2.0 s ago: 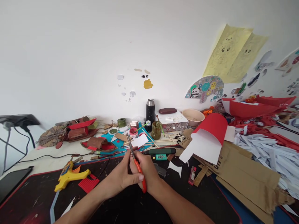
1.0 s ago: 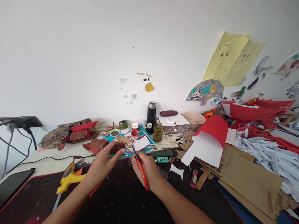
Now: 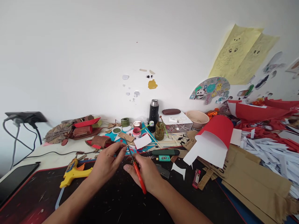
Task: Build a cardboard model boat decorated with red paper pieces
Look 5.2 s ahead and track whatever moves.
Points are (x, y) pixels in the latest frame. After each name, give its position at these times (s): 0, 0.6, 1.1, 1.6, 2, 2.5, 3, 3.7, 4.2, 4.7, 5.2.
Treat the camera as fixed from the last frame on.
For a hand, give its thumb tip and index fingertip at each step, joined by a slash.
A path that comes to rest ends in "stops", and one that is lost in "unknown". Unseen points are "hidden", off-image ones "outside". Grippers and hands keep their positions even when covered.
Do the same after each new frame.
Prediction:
small thin wooden stick: (127, 145) (127, 145) (128, 145) (128, 145) (128, 146) (127, 146) (127, 146) (127, 146) (122, 140) (127, 146) (126, 146)
left hand: (126, 147)/(125, 153) (123, 148)/(126, 148) (123, 148)/(126, 149) (123, 149)/(126, 149) (125, 148)/(125, 154) (126, 147)/(123, 156) (127, 146)/(120, 158) (127, 145)/(120, 157) (123, 141)/(122, 150) (126, 147)/(125, 153) (125, 147)/(124, 153)

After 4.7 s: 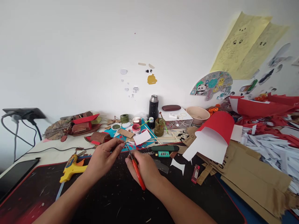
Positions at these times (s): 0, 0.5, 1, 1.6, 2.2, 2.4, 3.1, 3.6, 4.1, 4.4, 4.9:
left hand: (124, 143)/(123, 149) (124, 143)/(123, 149) (124, 143)/(123, 149) (124, 142)/(121, 153) (124, 142)/(124, 147) (125, 142)/(121, 153) (124, 143)/(124, 146) (122, 144)/(123, 146) (118, 146)/(122, 147) (115, 148)/(121, 149) (116, 149)/(122, 150)
right hand: (127, 160)/(127, 161) (123, 164)/(126, 159) (127, 160)/(128, 164) (125, 164)/(126, 162) (126, 161)/(127, 161) (125, 163)/(126, 161) (126, 160)/(127, 163) (121, 167)/(124, 161) (120, 167)/(123, 160) (120, 168)/(124, 160) (124, 163)/(128, 168)

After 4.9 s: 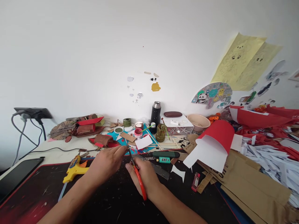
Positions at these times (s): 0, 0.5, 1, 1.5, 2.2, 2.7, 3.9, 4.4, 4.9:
left hand: (119, 152)/(125, 154) (124, 150)/(125, 154) (126, 149)/(126, 156) (125, 149)/(127, 148) (123, 148)/(126, 151) (124, 148)/(126, 151) (124, 148)/(127, 148) stops
right hand: (126, 166)/(129, 171) (126, 166)/(127, 168) (128, 164)/(130, 169) (129, 161)/(130, 165) (126, 168)/(128, 164) stops

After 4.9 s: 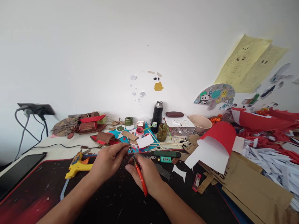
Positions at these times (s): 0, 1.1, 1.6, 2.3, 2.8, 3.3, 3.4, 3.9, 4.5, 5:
left hand: (126, 147)/(129, 147) (128, 147)/(128, 152) (128, 146)/(128, 153) (129, 146)/(127, 154) (130, 146)/(127, 156) (131, 145)/(125, 158) (131, 145)/(125, 158) (131, 145)/(123, 159) (128, 147)/(127, 146) (128, 147)/(128, 151)

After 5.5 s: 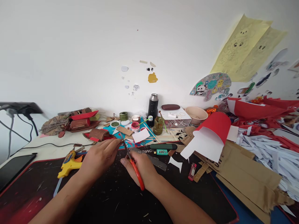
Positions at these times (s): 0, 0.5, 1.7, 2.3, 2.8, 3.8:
left hand: (118, 144)/(123, 142) (124, 140)/(121, 150) (121, 141)/(120, 147) (124, 138)/(118, 152) (121, 140)/(120, 142) (111, 146)/(119, 146)

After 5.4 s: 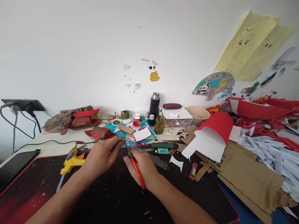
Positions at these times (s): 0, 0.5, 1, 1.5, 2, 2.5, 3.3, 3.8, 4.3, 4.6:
scissors with red and yellow handles: (133, 160) (132, 161) (133, 162) (132, 162) (126, 165) (126, 185) (124, 190) stops
small thin wooden stick: (124, 139) (123, 139) (123, 138) (123, 138) (93, 122) (111, 132) (125, 145) (130, 149) stops
left hand: (121, 142)/(120, 148) (118, 143)/(122, 145) (125, 138)/(116, 153) (125, 137)/(117, 149) (90, 123)/(91, 133) (110, 134)/(112, 140) (122, 146)/(125, 150) (126, 151)/(129, 151) stops
right hand: (125, 160)/(128, 165) (123, 161)/(128, 165) (125, 161)/(131, 165) (124, 161)/(128, 165) (117, 170)/(123, 167) (118, 206)/(128, 180) (128, 147)/(127, 150) (130, 150)/(130, 151) (132, 151)/(132, 153) (132, 152)/(132, 153)

